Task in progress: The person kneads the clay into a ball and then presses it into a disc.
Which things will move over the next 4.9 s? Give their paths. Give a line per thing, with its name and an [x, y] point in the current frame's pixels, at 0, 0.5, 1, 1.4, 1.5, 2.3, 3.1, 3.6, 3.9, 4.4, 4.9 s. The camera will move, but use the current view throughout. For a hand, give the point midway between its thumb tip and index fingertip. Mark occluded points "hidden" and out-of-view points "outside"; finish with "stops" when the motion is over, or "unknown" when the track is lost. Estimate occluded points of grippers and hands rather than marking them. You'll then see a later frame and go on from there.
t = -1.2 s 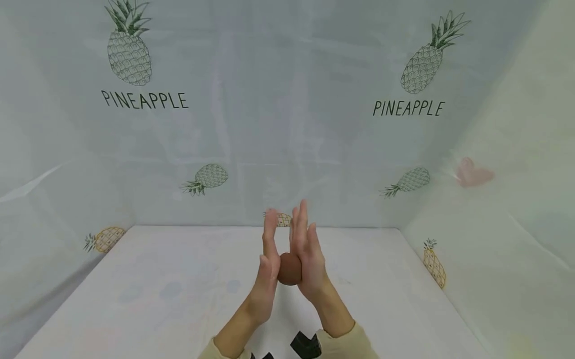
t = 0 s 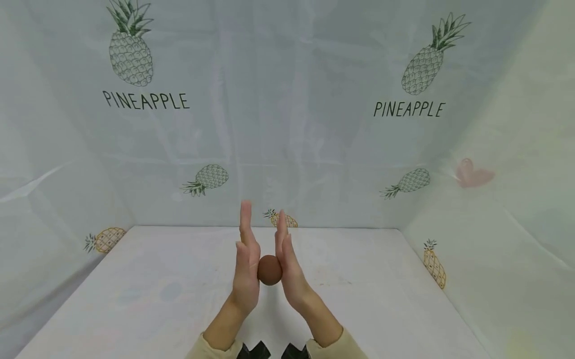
brown clay ball: [270, 270] [280, 270] [269, 269] [290, 269] [283, 269] [291, 266] [262, 267] [279, 267] [264, 270] [285, 267] [263, 268]
left hand: [243, 222] [260, 226] [248, 222] [277, 235] [271, 232] [271, 227] [242, 218] [256, 225] unknown
right hand: [288, 222] [306, 217] [298, 221] [309, 214] [300, 217] [324, 212] [288, 218] [300, 215] [289, 221] [311, 211] [282, 221]

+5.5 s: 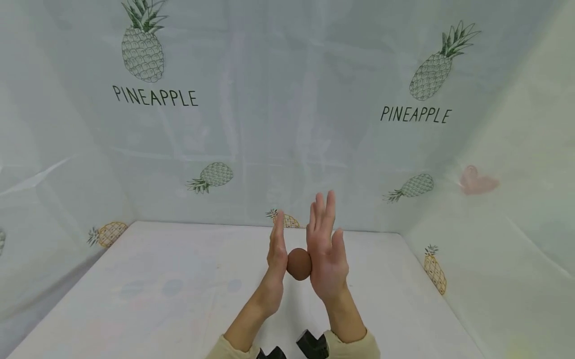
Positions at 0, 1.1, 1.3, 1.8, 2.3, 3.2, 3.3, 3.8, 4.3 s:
brown clay ball: [299, 264] [287, 265] [282, 265] [281, 265] [282, 268] [292, 266] [289, 266] [274, 264] [291, 264]
left hand: [279, 229] [267, 226] [259, 224] [261, 221] [267, 225] [279, 230] [277, 229] [252, 220] [275, 231]
right hand: [337, 209] [318, 214] [305, 216] [308, 220] [303, 218] [319, 214] [312, 215] [304, 219] [313, 215]

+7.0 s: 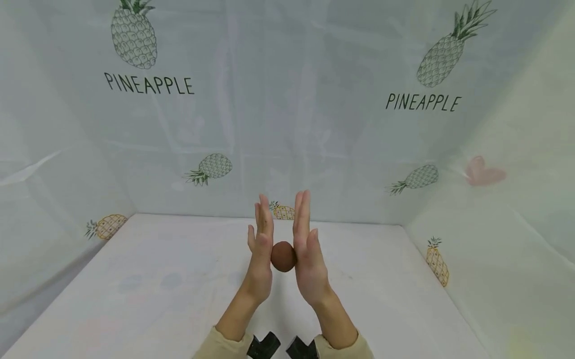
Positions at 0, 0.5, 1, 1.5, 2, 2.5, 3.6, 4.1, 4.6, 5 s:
left hand: [261, 216] [263, 218] [263, 215] [256, 212] [268, 216] [258, 211] [259, 212] [264, 214] [263, 214] [276, 220]
right hand: [312, 209] [302, 209] [307, 210] [291, 214] [308, 209] [296, 212] [301, 212] [299, 210] [312, 208] [310, 206]

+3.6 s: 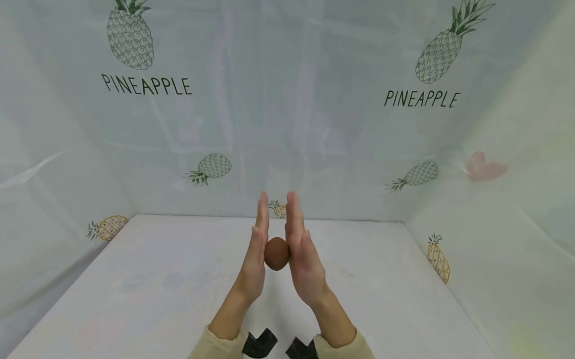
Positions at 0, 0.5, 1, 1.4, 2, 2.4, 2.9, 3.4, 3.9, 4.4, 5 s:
brown clay ball: [277, 253] [281, 254] [280, 252] [292, 253] [282, 250] [293, 251] [286, 250] [277, 254] [300, 253] [271, 258] [289, 256]
left hand: [259, 211] [264, 214] [263, 214] [276, 219] [264, 212] [279, 221] [266, 216] [259, 212] [284, 224] [252, 209] [277, 219]
right hand: [302, 211] [299, 208] [313, 207] [310, 205] [307, 208] [307, 206] [315, 207] [291, 214] [320, 202] [282, 220] [300, 208]

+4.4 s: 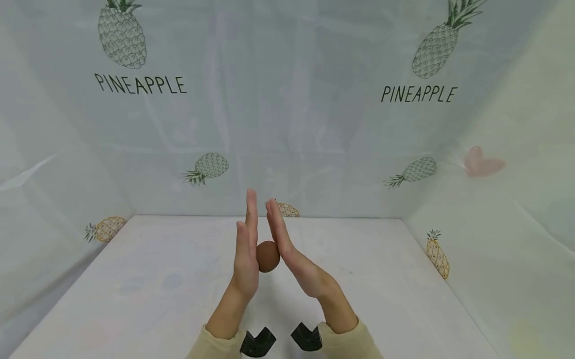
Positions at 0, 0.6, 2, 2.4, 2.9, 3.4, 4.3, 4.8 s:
brown clay ball: [268, 256] [286, 254] [270, 252] [290, 252] [265, 251] [285, 251] [281, 253] [273, 254]
left hand: [248, 207] [273, 217] [250, 208] [271, 216] [242, 207] [263, 215] [260, 214] [251, 211]
right hand: [279, 218] [297, 206] [295, 209] [313, 202] [298, 208] [307, 205] [300, 207] [308, 207]

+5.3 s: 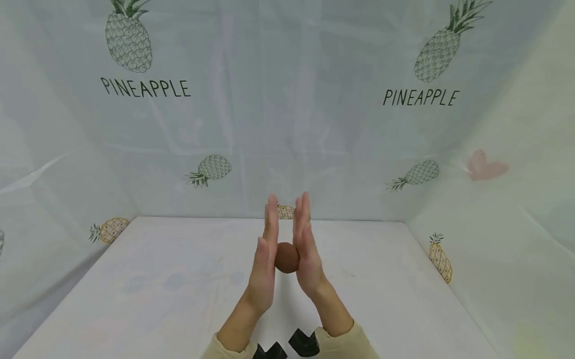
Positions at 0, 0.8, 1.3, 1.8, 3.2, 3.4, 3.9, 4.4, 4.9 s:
brown clay ball: [287, 257] [298, 259] [267, 260] [296, 260] [297, 267] [285, 267] [290, 264] [279, 268] [289, 267]
left hand: [266, 218] [282, 226] [244, 210] [280, 226] [289, 229] [276, 223] [272, 219] [259, 215] [272, 219]
right hand: [309, 209] [322, 203] [289, 215] [324, 204] [314, 204] [293, 211] [315, 206] [288, 217] [316, 207]

